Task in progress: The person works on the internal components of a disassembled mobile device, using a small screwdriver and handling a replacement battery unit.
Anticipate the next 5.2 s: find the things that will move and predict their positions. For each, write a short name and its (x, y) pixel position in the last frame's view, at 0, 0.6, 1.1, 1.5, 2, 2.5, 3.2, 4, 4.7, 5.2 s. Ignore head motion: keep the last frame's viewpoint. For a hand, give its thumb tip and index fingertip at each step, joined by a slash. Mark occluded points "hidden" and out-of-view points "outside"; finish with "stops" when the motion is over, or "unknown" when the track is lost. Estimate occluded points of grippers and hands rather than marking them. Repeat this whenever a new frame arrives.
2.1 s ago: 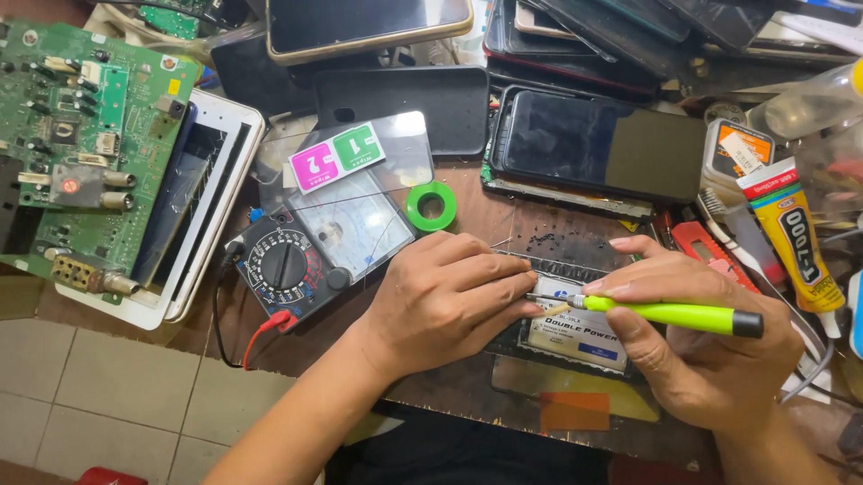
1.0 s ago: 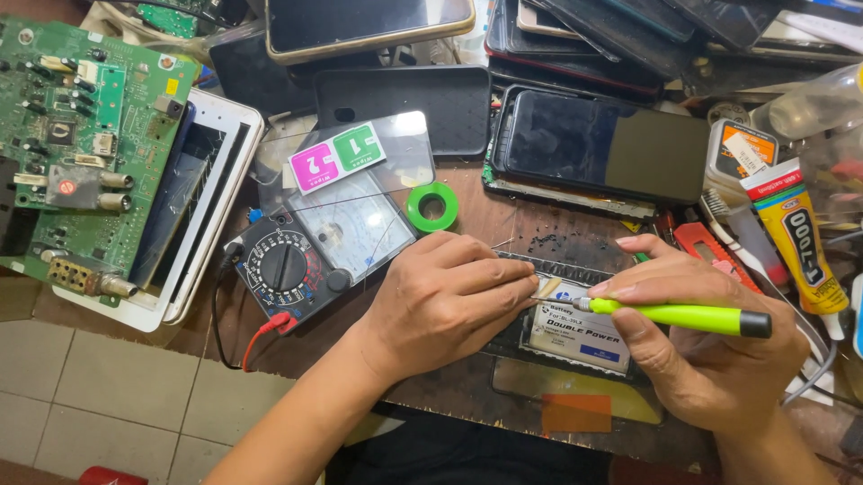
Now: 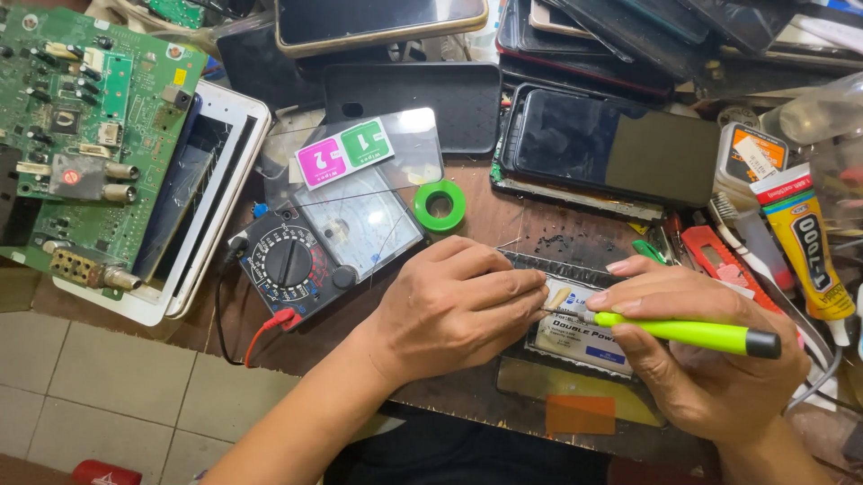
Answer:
lime green screwdriver: (677, 330) (658, 332) (678, 257) (671, 256) (837, 223) (672, 228) (607, 255) (600, 252) (609, 252) (609, 252)
left hand: (547, 306)/(539, 297) (560, 335)/(550, 290) (482, 361)/(503, 312) (503, 393)/(494, 343) (510, 398)/(500, 340) (507, 400)/(499, 339) (501, 393)/(483, 339) stops
right hand: (620, 328)/(625, 311) (607, 330)/(637, 301) (628, 265)/(643, 259) (622, 260)/(749, 231) (764, 206)/outside (637, 240)/(754, 200) (590, 269)/(658, 232) (580, 270)/(645, 228) (592, 267)/(665, 226) (589, 266)/(667, 228)

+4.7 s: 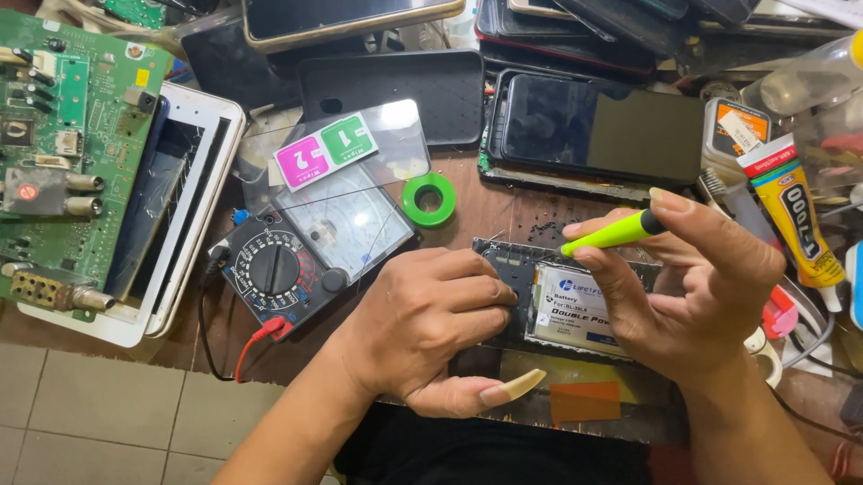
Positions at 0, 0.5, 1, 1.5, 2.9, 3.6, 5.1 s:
lime green screwdriver: (605, 236) (605, 235) (616, 239) (563, 239) (636, 232) (628, 219) (740, 220)
left hand: (510, 390)/(486, 333) (512, 389)/(482, 336) (514, 387)/(483, 335) (515, 391)/(478, 341) (528, 231)/(536, 247) (571, 193)/(568, 223) (560, 201)/(558, 233)
right hand: (588, 252)/(661, 205) (585, 252)/(663, 206) (608, 245)/(689, 221) (538, 267)/(531, 200) (588, 232)/(631, 149) (580, 212)/(626, 146) (747, 207)/(841, 181)

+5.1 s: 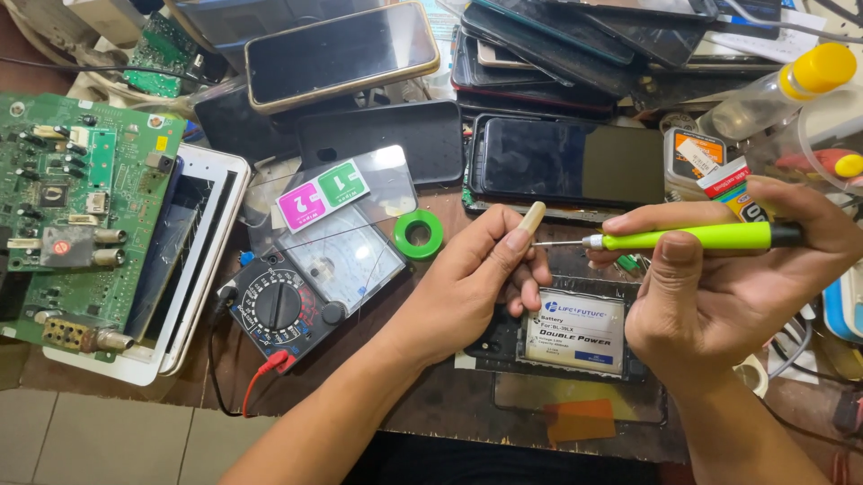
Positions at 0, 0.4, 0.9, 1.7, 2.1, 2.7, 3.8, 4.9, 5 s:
lime green screwdriver: (674, 238) (672, 239) (670, 230) (723, 227) (686, 279) (586, 295) (553, 319) (548, 323) (558, 319)
left hand: (529, 229)/(531, 257) (531, 235)/(532, 262) (534, 232)/(531, 263) (510, 357)/(488, 310) (512, 350)/(497, 318) (509, 357)/(485, 332) (508, 363)/(497, 313) (527, 365)/(508, 320) (526, 367)/(508, 320)
right hand: (677, 227)/(752, 201) (655, 233)/(752, 193) (629, 220)/(743, 170) (687, 218)/(664, 235) (629, 268)/(722, 267) (551, 301)/(635, 266) (587, 317)/(595, 313) (557, 338)/(574, 334) (544, 346)/(582, 333)

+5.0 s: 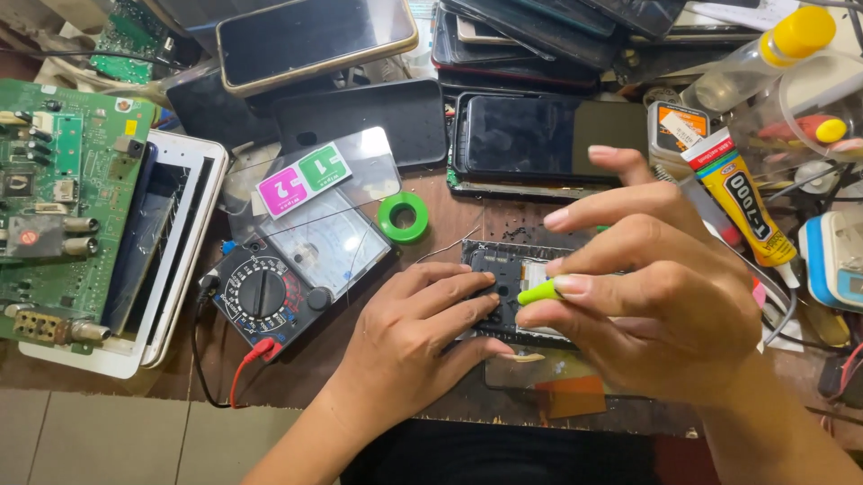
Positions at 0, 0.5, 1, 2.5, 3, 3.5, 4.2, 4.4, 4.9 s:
lime green screwdriver: (541, 291) (535, 292) (530, 294) (556, 282) (606, 220) (566, 224) (602, 222) (597, 224) (613, 225)
left hand: (514, 345)/(494, 299) (513, 347)/(493, 300) (512, 345)/(491, 300) (508, 346)/(485, 303) (510, 344)/(488, 298) (510, 345)/(489, 299) (508, 342)/(488, 300) (508, 340)/(488, 300) (485, 305)/(474, 266)
right hand: (528, 319)/(565, 303) (532, 312)/(567, 302) (533, 308)/(565, 299) (566, 304)/(608, 240) (624, 214)/(660, 205) (576, 228)/(585, 223) (605, 209)/(611, 219) (598, 211)/(603, 221) (646, 197)/(694, 185)

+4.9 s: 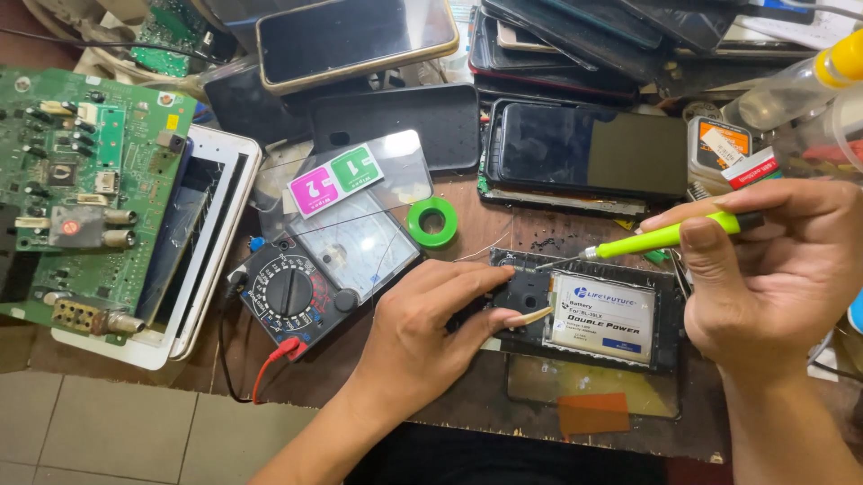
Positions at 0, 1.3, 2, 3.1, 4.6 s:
lime green screwdriver: (651, 240) (619, 271) (611, 278) (594, 301) (534, 260)
left hand: (515, 314)/(506, 274) (515, 308)/(500, 308) (515, 307)/(499, 308) (522, 317)/(513, 305) (535, 342)/(505, 299)
right hand: (689, 213)/(741, 203) (653, 254)/(701, 236) (645, 267)/(692, 246) (583, 320)/(623, 274) (541, 253)/(570, 257)

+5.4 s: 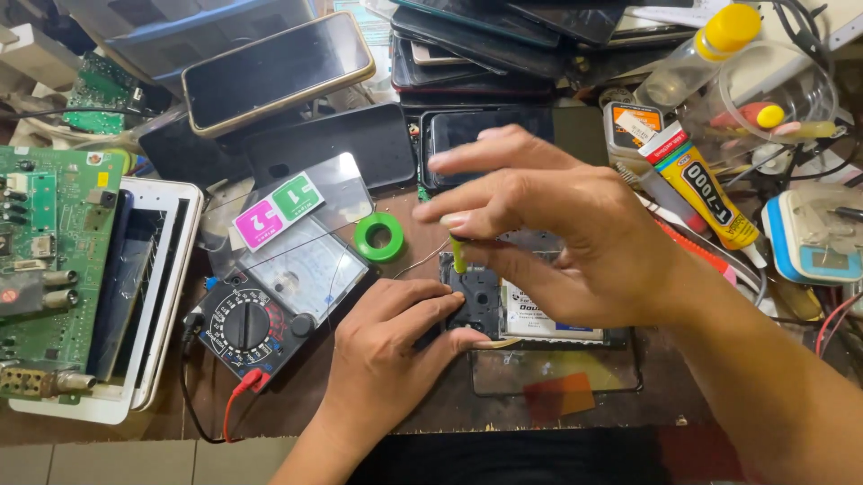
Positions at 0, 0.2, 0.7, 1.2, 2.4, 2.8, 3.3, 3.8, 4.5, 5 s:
lime green screwdriver: (458, 252) (472, 241) (462, 244) (453, 251) (502, 226) (750, 252) (722, 262) (707, 258) (694, 268) (694, 268)
left hand: (489, 333)/(459, 300) (490, 334)/(460, 300) (491, 335)/(458, 301) (491, 337)/(458, 300) (490, 337)/(459, 298) (494, 335)/(461, 301) (519, 353)/(491, 321) (414, 177)/(441, 225) (467, 237)/(460, 246) (516, 249)/(467, 266)
right hand: (465, 254)/(475, 240) (460, 259)/(488, 241) (456, 266)/(478, 247) (459, 272)/(483, 252) (505, 248)/(529, 198) (782, 277)/(789, 271) (728, 289)/(753, 308) (721, 283)/(728, 288) (665, 148)/(667, 145) outside

